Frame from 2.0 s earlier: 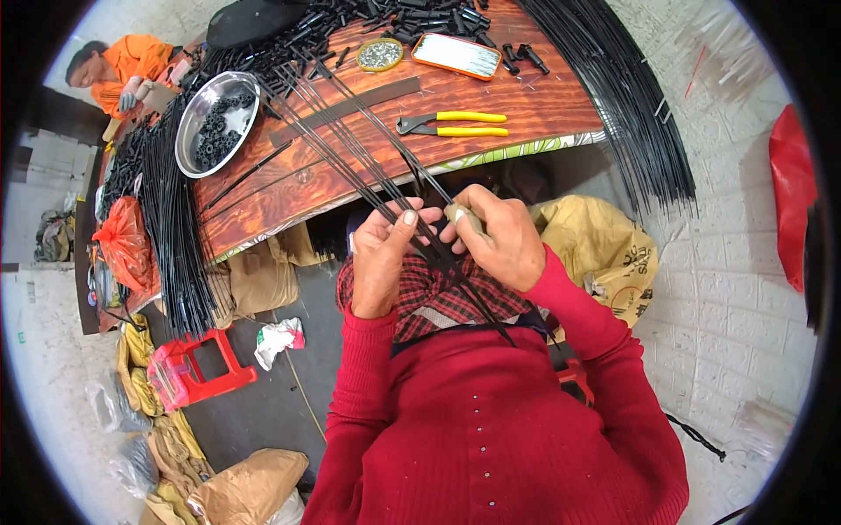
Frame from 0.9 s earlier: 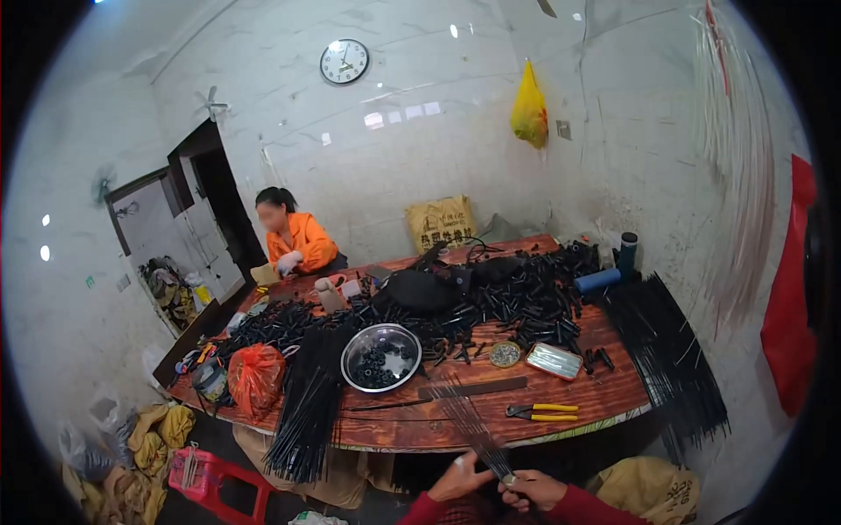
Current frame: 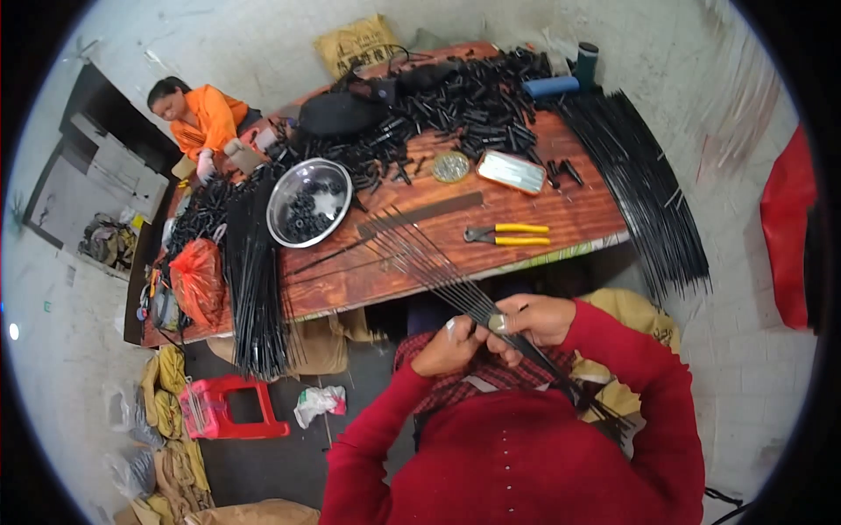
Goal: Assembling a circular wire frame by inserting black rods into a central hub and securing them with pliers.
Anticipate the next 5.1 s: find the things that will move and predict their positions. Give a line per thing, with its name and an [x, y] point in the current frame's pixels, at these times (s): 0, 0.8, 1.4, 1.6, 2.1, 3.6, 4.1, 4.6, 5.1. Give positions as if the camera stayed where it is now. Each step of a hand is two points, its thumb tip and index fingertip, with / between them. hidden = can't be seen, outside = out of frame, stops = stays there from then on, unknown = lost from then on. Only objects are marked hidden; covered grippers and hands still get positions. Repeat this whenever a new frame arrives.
bundle of black rods: [486, 312] [419, 250] [435, 271] [431, 278] [443, 282] [438, 251] [439, 251] [448, 256] [447, 259]
left hand: [484, 334]/[492, 324] [427, 221]/[433, 218] [427, 267]/[451, 240] [440, 298]/[460, 255] [457, 291]/[468, 252] [439, 269]/[445, 254] [435, 269]/[439, 253] [427, 264]/[431, 252] [426, 265]/[432, 252]
right hand: [496, 320]/[484, 334] [451, 298]/[444, 306] [460, 319]/[456, 322] [456, 318]/[452, 319] [466, 302]/[464, 293] [441, 283]/[431, 254] [436, 290]/[430, 263] [509, 179]/[508, 178] [507, 175]/[511, 175]

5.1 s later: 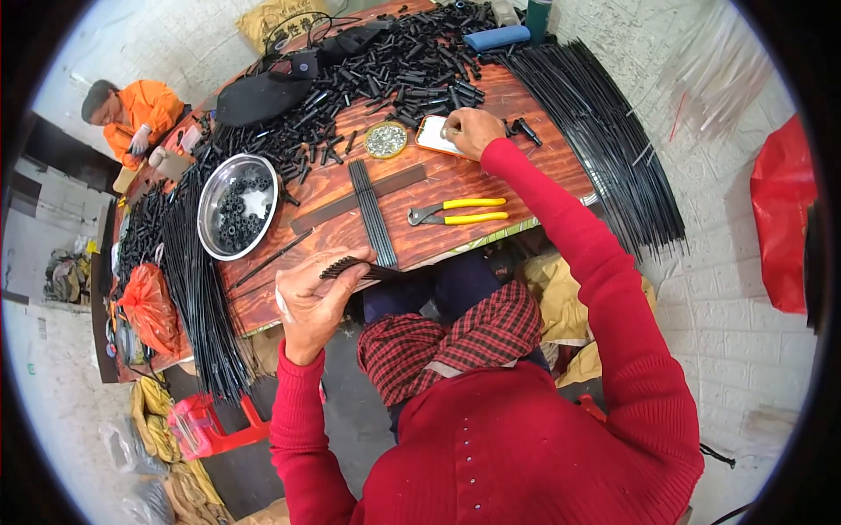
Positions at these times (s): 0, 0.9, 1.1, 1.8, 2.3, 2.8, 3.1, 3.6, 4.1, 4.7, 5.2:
bundle of black rods: [381, 256] [363, 263] [362, 262] [365, 259] [364, 262] [366, 260] [368, 262] [365, 221] [365, 216] [355, 209] [372, 259]
thin metal wire: hidden [380, 237] [377, 236] [380, 246] [372, 246] [363, 251] [357, 258] hidden hidden [310, 291] [337, 303]
left hand: [358, 268]/[362, 251] [365, 262]/[368, 241] [366, 264]/[368, 246] [380, 265]/[382, 245] [377, 265]/[380, 245] [380, 269]/[379, 249] [380, 271]/[380, 253] [403, 280]/[402, 262] [405, 279]/[403, 244] [388, 250]/[390, 209] [393, 285]/[384, 231]
right hand: [447, 134]/[452, 133] [432, 223]/[389, 225] [430, 221]/[388, 225] [426, 237]/[394, 234] [421, 225]/[380, 230] [403, 237]/[371, 238] [392, 242]/[362, 241] [361, 282]/[346, 263] [363, 285]/[337, 267] [335, 291]/[317, 271] [396, 153]/[388, 139]

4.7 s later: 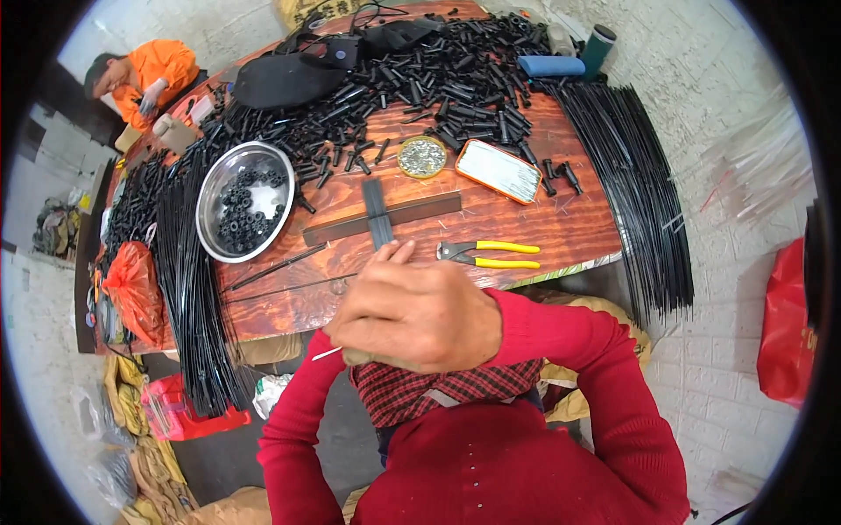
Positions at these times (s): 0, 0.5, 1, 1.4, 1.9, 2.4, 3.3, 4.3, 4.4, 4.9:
bundle of black rods: [382, 239] [387, 288] [387, 293] [386, 293] [387, 298] [386, 295] [383, 288] [381, 283] [382, 283] [384, 290]
thin metal wire: [336, 349] [344, 331] [349, 344] [347, 346] [352, 353] [370, 347] [384, 375] [381, 364] stops
thin metal wire: hidden hidden hidden hidden hidden [417, 167] [373, 179] [365, 180] stops
left hand: [414, 292]/[421, 244] [405, 318]/[404, 261] [407, 319]/[397, 265] [406, 321]/[399, 257] [406, 321]/[402, 257] [408, 316]/[397, 255] [403, 306]/[390, 253] stops
right hand: [364, 350]/[348, 329] [446, 189]/[438, 169] [488, 164]/[490, 161] [492, 157]/[493, 155] [495, 156]/[499, 154] [444, 163]/[433, 156] [395, 183]/[376, 177] [378, 179]/[371, 170] [378, 178]/[369, 169] [384, 182]/[376, 173]

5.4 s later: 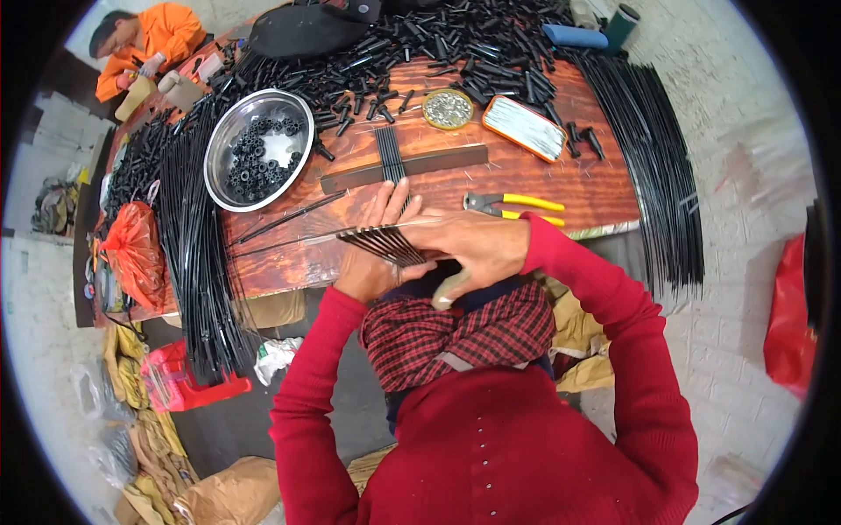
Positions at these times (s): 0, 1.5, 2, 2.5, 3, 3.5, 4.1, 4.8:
bundle of black rods: [398, 239] [421, 263] [414, 268] [418, 305] [421, 297] [422, 301] stops
thin metal wire: [368, 228] [387, 321] [378, 351] [404, 429] [404, 428] [413, 432] [416, 432] [437, 449]
thin metal wire: [385, 127] [400, 160] [396, 162] stops
left hand: [434, 263]/[421, 198] [439, 284]/[440, 239] [426, 283]/[429, 241] [427, 285]/[428, 245] [444, 292]/[432, 243] [445, 296]/[432, 244] [433, 286]/[432, 245] [446, 300]/[429, 245]
right hand: [439, 292]/[391, 235] [420, 327]/[412, 306] [413, 336]/[402, 318] [450, 332]/[424, 318] [519, 126]/[515, 121] [519, 112]/[518, 110] [520, 116]/[519, 111] [429, 145]/[419, 143]

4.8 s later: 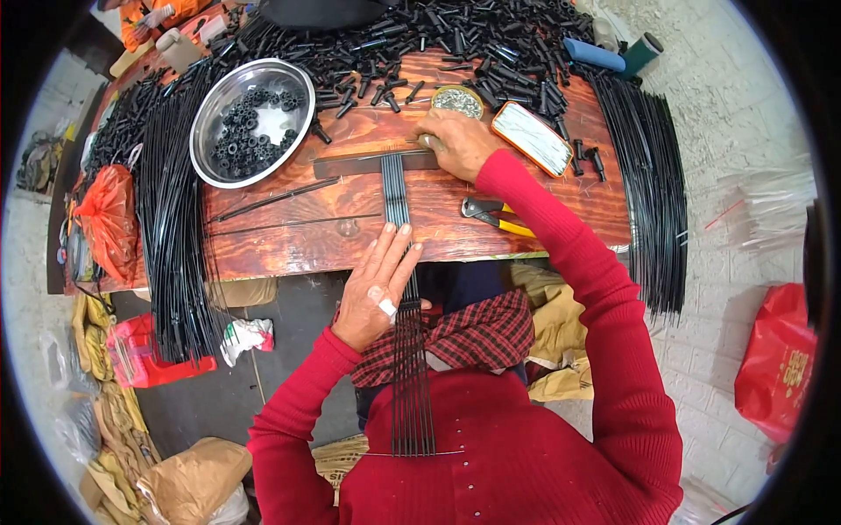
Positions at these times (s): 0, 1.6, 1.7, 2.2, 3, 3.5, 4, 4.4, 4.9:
bundle of black rods: [409, 304] [410, 306] [410, 305] [410, 306] [410, 307] [411, 308] [412, 307] [412, 306] [407, 286]
thin metal wire: [413, 454] [415, 461] [416, 461] [417, 462] [417, 464] [418, 464] [418, 460] [417, 457] [388, 391]
thin metal wire: [405, 148] [390, 152] [390, 152] [387, 153] [386, 153] [387, 153] [388, 152] [388, 151] hidden
right hand: [430, 139]/[420, 136] [410, 141]/[400, 136] [410, 140]/[400, 133] [414, 135]/[398, 129] [415, 139]/[404, 134] [416, 141]/[401, 135] [408, 135]/[405, 123] [413, 134]/[412, 123] [435, 367]/[392, 340]

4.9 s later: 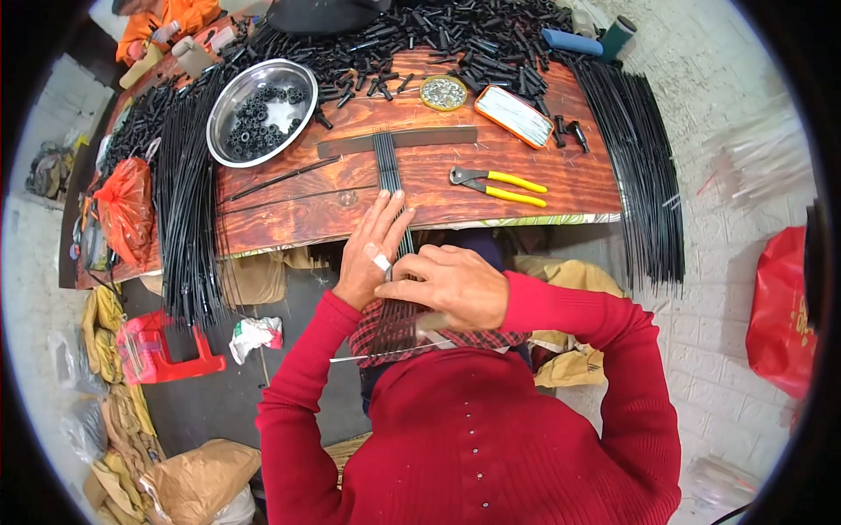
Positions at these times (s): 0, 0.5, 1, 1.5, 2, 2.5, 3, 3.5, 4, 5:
bundle of black rods: [401, 249] [402, 226] [385, 169] [482, 273] [478, 271] [443, 318] [445, 359] [452, 349] [417, 231] [431, 204]
thin metal wire: [385, 353] [378, 263] hidden hidden hidden hidden [593, 310] [603, 316] hidden hidden
thin metal wire: hidden hidden hidden [455, 360] [451, 356] [384, 371] [387, 378] [388, 366] [332, 222] hidden
thin metal wire: hidden hidden hidden [452, 365] [448, 362] [377, 374] [380, 380] [382, 368] [321, 223] hidden
left hand: [407, 249]/[411, 211] [385, 261]/[415, 217] [380, 160]/[401, 132] [440, 340]/[455, 332] [452, 349]/[449, 340] [401, 374]/[396, 370] [402, 388]/[397, 380] [399, 376]/[394, 367] [376, 458]/[409, 427] [451, 183]/[462, 177]
right hand: [430, 326]/[386, 293] [405, 281]/[398, 267] [416, 249]/[434, 218] [548, 104]/[546, 119] [530, 113]/[533, 128] [494, 285]/[493, 270] [446, 368]/[462, 364] [440, 353]/[460, 357] [421, 239]/[433, 255] [430, 239]/[428, 213]

